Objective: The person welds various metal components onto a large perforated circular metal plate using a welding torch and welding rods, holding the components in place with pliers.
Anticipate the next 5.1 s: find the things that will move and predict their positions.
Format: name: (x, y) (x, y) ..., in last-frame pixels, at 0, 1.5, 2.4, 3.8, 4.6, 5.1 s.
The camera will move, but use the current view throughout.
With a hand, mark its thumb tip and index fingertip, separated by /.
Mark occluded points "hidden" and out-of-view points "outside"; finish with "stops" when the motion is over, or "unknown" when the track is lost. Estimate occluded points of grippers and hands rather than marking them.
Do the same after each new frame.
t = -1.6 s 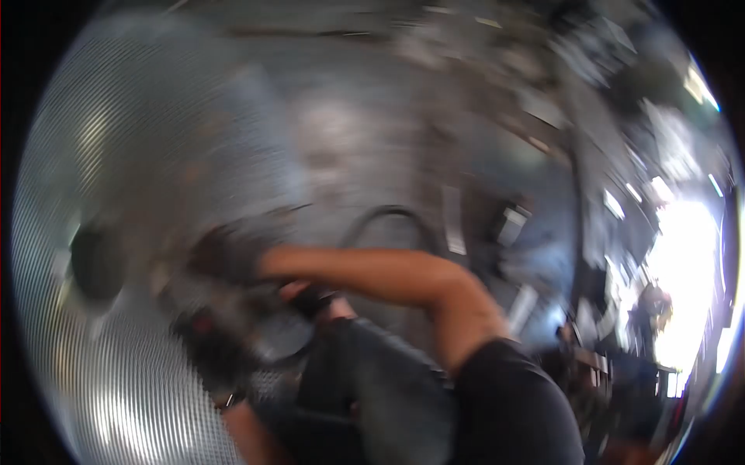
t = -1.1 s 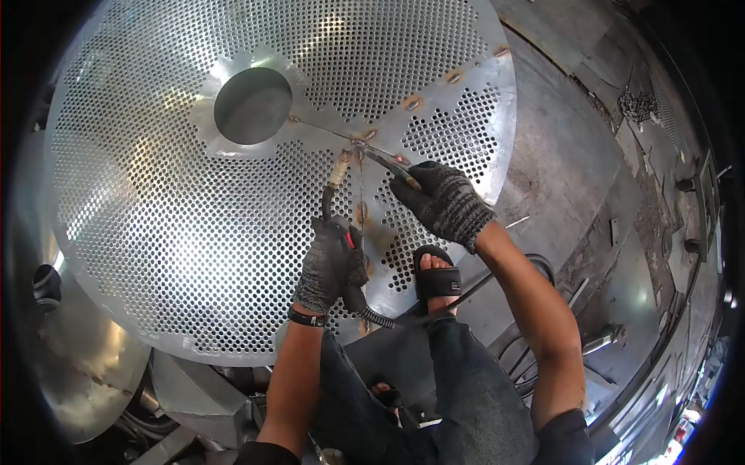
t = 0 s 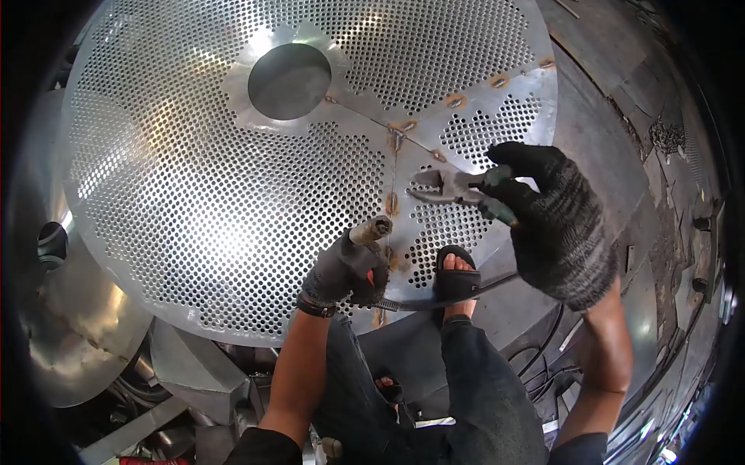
black welding torch: (370, 262) (374, 226) (472, 207) stops
green-handled pliers: (466, 189) (469, 234) (456, 246) stops
left hand: (373, 272)/(382, 252) (369, 213)/(388, 220) (472, 222)/(474, 205) (444, 195)/(464, 196) stops
right hand: (508, 214)/(493, 173) (471, 251)/(481, 232) (463, 221)/(464, 195) (451, 184)/(455, 204) (457, 177)/(455, 205) (454, 199)/(452, 197)

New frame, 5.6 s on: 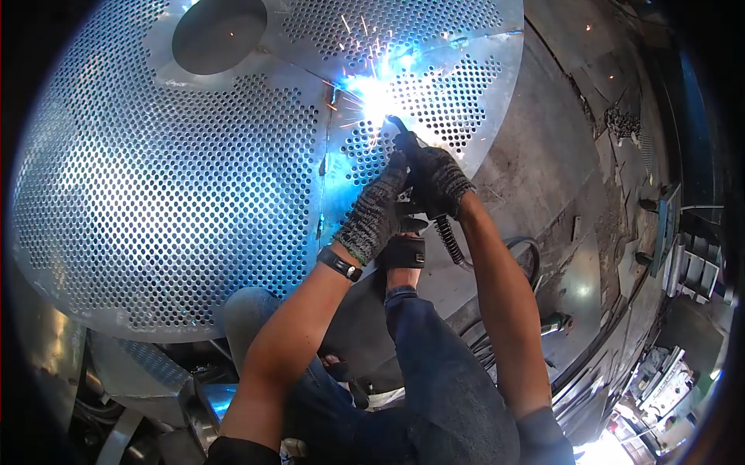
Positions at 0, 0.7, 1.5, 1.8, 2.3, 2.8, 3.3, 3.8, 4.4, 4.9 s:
black welding torch: (418, 165) (418, 165) (417, 164) (418, 166) (422, 163) (422, 169) (420, 166) (485, 186) (470, 227) (469, 225)
left hand: (390, 157)/(413, 158) (396, 159)/(417, 161) (424, 217)/(402, 164) (422, 214)/(402, 162) (428, 218)/(409, 160) (431, 215)/(405, 160) (436, 216)/(407, 160) (434, 200)/(422, 160) (475, 252)/(473, 223) (464, 245)/(464, 221)
right hand: (411, 176)/(399, 147) (410, 188)/(401, 154) (410, 179)/(397, 143) (407, 178)/(398, 147) (416, 180)/(406, 142) (416, 188)/(403, 137) (412, 182)/(408, 146) (467, 184)/(470, 173) (455, 226)/(463, 218) (459, 210)/(457, 233)

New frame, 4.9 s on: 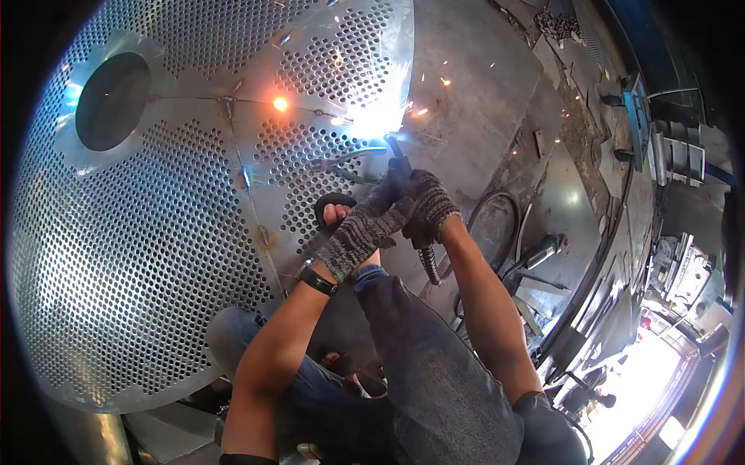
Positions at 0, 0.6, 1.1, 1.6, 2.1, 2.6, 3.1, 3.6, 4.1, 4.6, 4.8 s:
left hand: (403, 207)/(399, 181) (381, 210)/(402, 182) (401, 208)/(409, 181) (395, 214)/(394, 178) (413, 214)/(405, 186) (403, 227)/(409, 187) (402, 238)/(402, 188) (402, 218)/(395, 179) (397, 219)/(398, 183) (408, 219)/(407, 184) (403, 213)/(401, 180)
right hand: (384, 173)/(396, 196) (386, 185)/(395, 189) (392, 173)/(397, 200) (391, 185)/(397, 188) (389, 179)/(399, 192) (387, 185)/(402, 190) (384, 186)/(398, 189) (394, 204)/(401, 188) (390, 204)/(397, 185) (391, 195)/(393, 170) (387, 198)/(395, 179)

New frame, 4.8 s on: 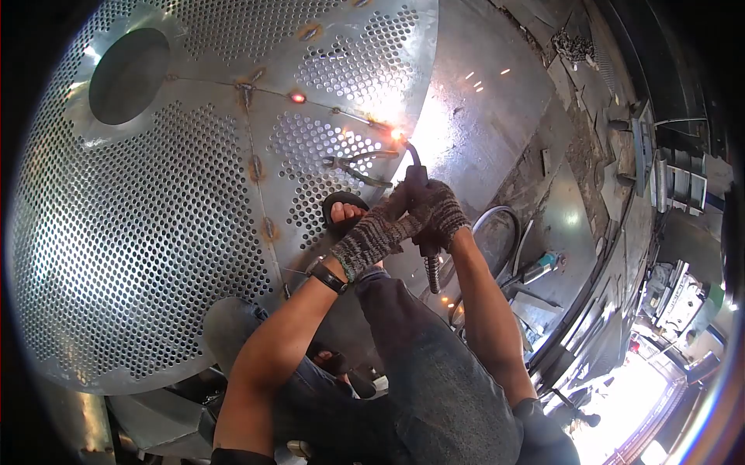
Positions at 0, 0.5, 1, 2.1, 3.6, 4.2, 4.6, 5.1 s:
black welding torch: (418, 188) (415, 186) (413, 185) (412, 184) (421, 187) (394, 187) (285, 174) (291, 179)
green-handled pliers: (357, 164) (357, 164) (357, 164) (357, 164) (357, 164) (357, 164) (348, 164) (347, 178)
left hand: (412, 217)/(412, 185) (413, 219)/(420, 191) (415, 216)/(418, 193) (406, 217)/(408, 193) (349, 196)/(390, 181) (383, 193)/(382, 171) (250, 153)/(291, 139) (251, 165)/(297, 153)
right hand: (397, 201)/(406, 183) (401, 176)/(407, 196) (395, 205)/(402, 190) (396, 196)/(402, 193) (407, 178)/(411, 189) (374, 202)/(380, 188) (344, 177)/(353, 151) (351, 193)/(360, 169)

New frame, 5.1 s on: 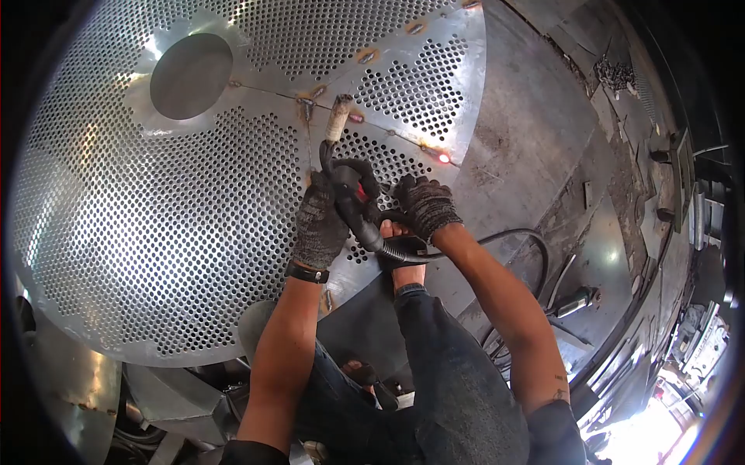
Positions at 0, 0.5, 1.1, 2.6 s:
black welding torch: (347, 192) (453, 202) (456, 215) (453, 214)
left hand: (312, 175)/(354, 169) (455, 224)/(445, 191) (463, 237)/(458, 212) (450, 229)/(451, 214)
right hand: (401, 212)/(411, 191) (434, 215)/(443, 194) (441, 240)/(445, 212) (438, 238)/(443, 210)

